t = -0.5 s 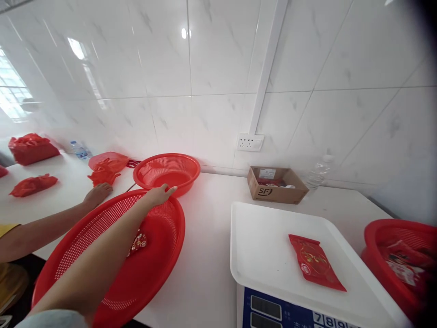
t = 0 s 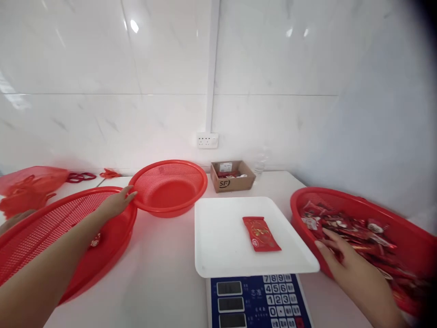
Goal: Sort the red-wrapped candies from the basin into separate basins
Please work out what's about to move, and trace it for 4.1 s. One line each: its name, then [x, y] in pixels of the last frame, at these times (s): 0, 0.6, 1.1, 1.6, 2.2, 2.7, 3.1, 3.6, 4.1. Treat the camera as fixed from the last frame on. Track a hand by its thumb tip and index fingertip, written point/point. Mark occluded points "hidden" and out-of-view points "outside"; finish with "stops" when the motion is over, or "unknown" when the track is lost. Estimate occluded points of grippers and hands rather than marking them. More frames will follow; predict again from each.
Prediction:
red plastic mesh basin: [143, 183] [165, 182] [171, 179] [176, 180] stops
right hand: [319, 242]/[320, 230] [323, 242]/[318, 236] [329, 250]/[325, 248] [327, 250]/[325, 249] [329, 252]/[329, 257] [327, 251]/[326, 251] stops

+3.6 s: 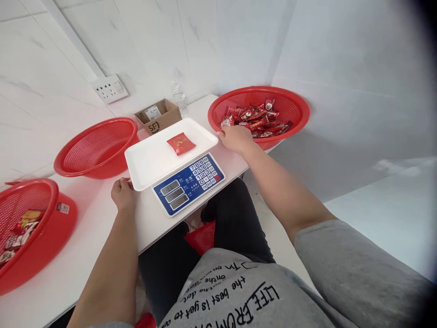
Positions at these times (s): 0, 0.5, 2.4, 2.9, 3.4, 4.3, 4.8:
red candy with white square label: hidden hidden hidden hidden [224, 89] [188, 134] [188, 133]
right hand: [219, 132]/[223, 134] [219, 133]/[223, 135] [231, 110]/[231, 110] [240, 123]/[240, 119] [220, 93]/[215, 91] [188, 138]/[183, 130] [230, 128]/[231, 125]

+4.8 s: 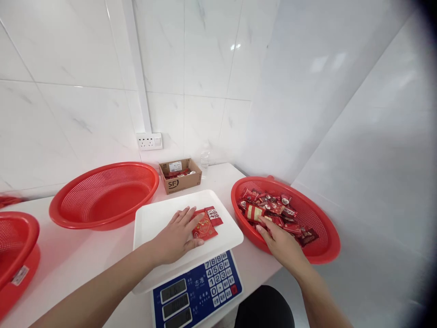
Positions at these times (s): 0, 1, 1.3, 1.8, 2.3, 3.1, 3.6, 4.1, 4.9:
large red packet with gold print: [204, 226] [198, 240] [191, 256] [191, 256] [192, 235] [188, 234] [188, 234] [188, 234] [186, 237]
long narrow red candy: [178, 223] [175, 210] [175, 210] [175, 208] [176, 205] [179, 214] stops
red candy with white square label: [214, 216] [214, 216] [214, 215] [194, 211] stops
small dark red candy: hidden hidden hidden hidden hidden hidden hidden [274, 216] [203, 226]
left hand: [204, 241]/[204, 215] [213, 248]/[210, 220] [224, 245]/[222, 220] [202, 219]/[198, 204] [200, 217]/[197, 209] [182, 228]/[189, 205] [174, 223]/[177, 205] [174, 221]/[175, 206] [183, 246]/[188, 224]
right hand: [259, 226]/[257, 217] [261, 227]/[258, 219] [261, 227]/[257, 219] [260, 227]/[257, 220] [261, 227]/[257, 220] [266, 228]/[257, 224] [267, 236]/[268, 233] [270, 218]/[269, 220] [202, 233]/[192, 220]

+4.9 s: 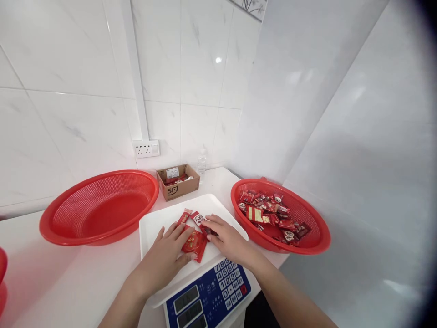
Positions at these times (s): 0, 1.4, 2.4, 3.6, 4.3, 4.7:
large red packet with gold print: [195, 242] [195, 231] [197, 231] [196, 230] [199, 234] [202, 235]
small dark red candy: [208, 231] [214, 223] [214, 220] [217, 224] stops
dark red candy with white heart: hidden hidden hidden [277, 219] [204, 220] [204, 218]
left hand: [193, 251]/[195, 228] [187, 242]/[192, 228] [186, 241]/[186, 223] [181, 239]/[183, 223] [186, 241]/[187, 228] [205, 244]/[202, 221]
right hand: [209, 237]/[198, 225] [207, 245]/[200, 238] [211, 244]/[204, 229] [273, 217]/[277, 218] [215, 228]/[208, 212] [266, 231]/[262, 223]

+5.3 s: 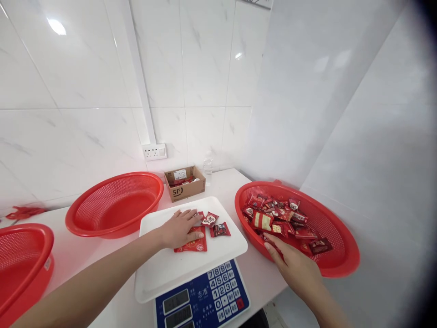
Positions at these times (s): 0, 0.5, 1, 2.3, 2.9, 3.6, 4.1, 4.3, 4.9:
large red packet with gold print: [193, 241] [193, 245] [196, 240] [196, 246] [193, 250] [188, 249] [176, 231] [176, 230] [177, 226]
long narrow red candy: [175, 219] [172, 223] [172, 223] [170, 225] [173, 220] [183, 217] [187, 217] [189, 214] [187, 210]
red candy with white square label: [199, 217] hidden hidden hidden hidden [203, 232] [202, 224] [201, 220] [201, 221]
small dark red candy: [220, 230] [221, 229] [208, 234] [211, 235] [207, 240] [205, 247] [198, 240] [196, 237] [187, 242]
dark red candy with white heart: [210, 219] [210, 219] hidden [203, 225] [201, 228] [208, 236] [208, 234] [205, 235] [205, 238]
left hand: [205, 234]/[203, 216] [223, 243]/[225, 220] [212, 251]/[213, 228] [213, 231]/[206, 214] [208, 234]/[204, 217] [203, 249]/[211, 229] [218, 244]/[212, 223] [204, 252]/[211, 226] [217, 240]/[211, 218]

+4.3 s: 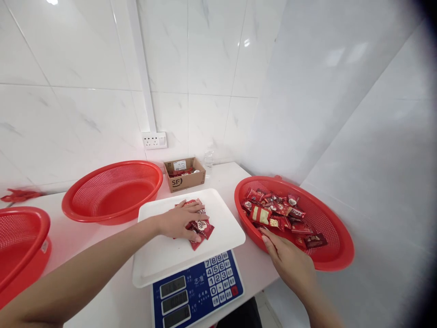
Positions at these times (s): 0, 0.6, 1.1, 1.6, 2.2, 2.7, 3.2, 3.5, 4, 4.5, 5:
large red packet with gold print: [174, 220] [175, 216] hidden hidden [200, 218] [201, 220] [195, 223] stops
long narrow red candy: [188, 205] [186, 201] [192, 199] [202, 213] [201, 227] [198, 233] [212, 239] stops
red candy with white square label: [200, 211] [199, 212] [199, 212] [197, 226] hidden hidden [179, 237] stops
small dark red candy: [193, 228] [184, 232] [176, 236] hidden hidden hidden [182, 215] [179, 215] [147, 184] [142, 196] [142, 196]
dark red candy with white heart: [203, 226] [203, 228] [198, 228] hidden hidden hidden [172, 227] [172, 227] [172, 227] [172, 222] [141, 191]
left hand: [201, 242]/[210, 218] [215, 231]/[210, 210] [206, 217]/[200, 199] [208, 232]/[209, 211] [207, 224]/[207, 209] [204, 228]/[206, 216] [197, 223]/[202, 221] [174, 215]/[186, 210] [147, 187]/[153, 185] [173, 224]/[181, 214] [142, 190]/[146, 184]

